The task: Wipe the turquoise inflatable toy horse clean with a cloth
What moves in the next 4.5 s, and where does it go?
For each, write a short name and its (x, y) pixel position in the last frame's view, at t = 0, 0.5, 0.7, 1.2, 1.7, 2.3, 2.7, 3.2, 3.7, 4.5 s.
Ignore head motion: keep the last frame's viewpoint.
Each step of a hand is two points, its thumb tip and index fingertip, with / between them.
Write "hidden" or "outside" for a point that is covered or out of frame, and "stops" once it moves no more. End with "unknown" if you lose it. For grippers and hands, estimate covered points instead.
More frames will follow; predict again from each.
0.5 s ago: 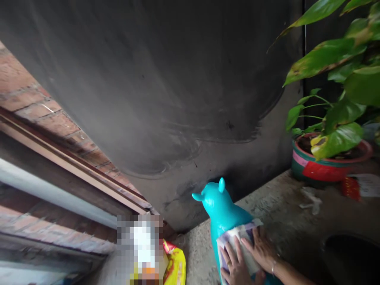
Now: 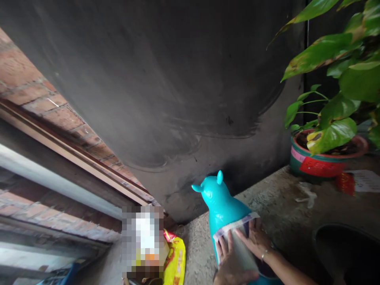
white and purple striped cloth: (240, 249) (245, 249) (241, 247) (239, 241) (239, 246) (243, 257) (231, 234) (246, 266) (235, 241) (235, 238)
left hand: (250, 272)/(227, 234) (212, 229)/(217, 230) (204, 224)/(209, 225) (217, 278)/(223, 277) (232, 247)/(222, 234) (234, 260)/(224, 246) (214, 230)/(210, 224) (238, 277)/(228, 264) (221, 248)/(216, 241) (222, 249)/(215, 243)
right hand: (239, 226)/(248, 219) (255, 217)/(250, 219) (253, 207)/(250, 210) (274, 252)/(275, 258) (244, 260)/(233, 241) (254, 282)/(237, 261) (227, 248)/(212, 228) outside/(240, 277) (233, 257)/(218, 245) (235, 257)/(220, 245)

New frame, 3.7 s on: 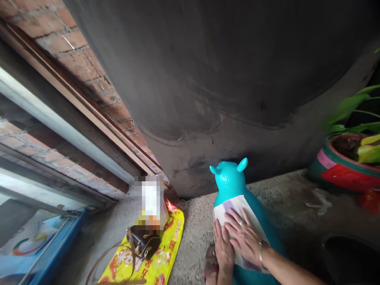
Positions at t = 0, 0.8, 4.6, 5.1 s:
left hand: (222, 229)/(216, 221) (222, 230)/(215, 222) (240, 235)/(233, 217) (242, 248)/(228, 217)
right hand: (234, 239)/(221, 225) (238, 240)/(224, 226) (238, 216)/(249, 207) (238, 212)/(251, 203)

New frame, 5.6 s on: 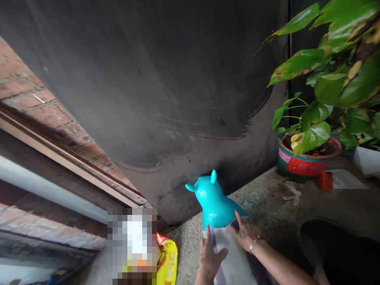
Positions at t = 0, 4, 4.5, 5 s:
white and purple striped cloth: (233, 255) (232, 242) (297, 194) (316, 238)
right hand: (231, 226)/(237, 212) (242, 253)/(240, 236) (302, 184)/(304, 188) (336, 262)/(330, 233)

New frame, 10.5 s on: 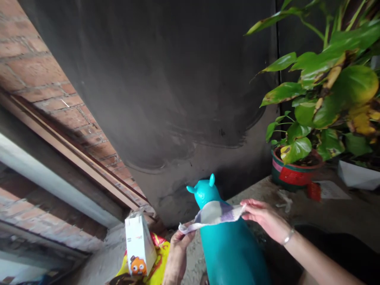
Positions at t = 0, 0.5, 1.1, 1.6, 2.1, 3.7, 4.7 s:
white and purple striped cloth: (213, 215) (234, 256) (228, 253) (219, 231) (236, 260) (230, 252) (220, 240)
right hand: (246, 205)/(242, 206) (243, 227)/(239, 223) (232, 225)/(231, 212) (219, 219)/(221, 204) (237, 247)/(240, 234) (239, 269)/(232, 244) (215, 250)/(202, 232)

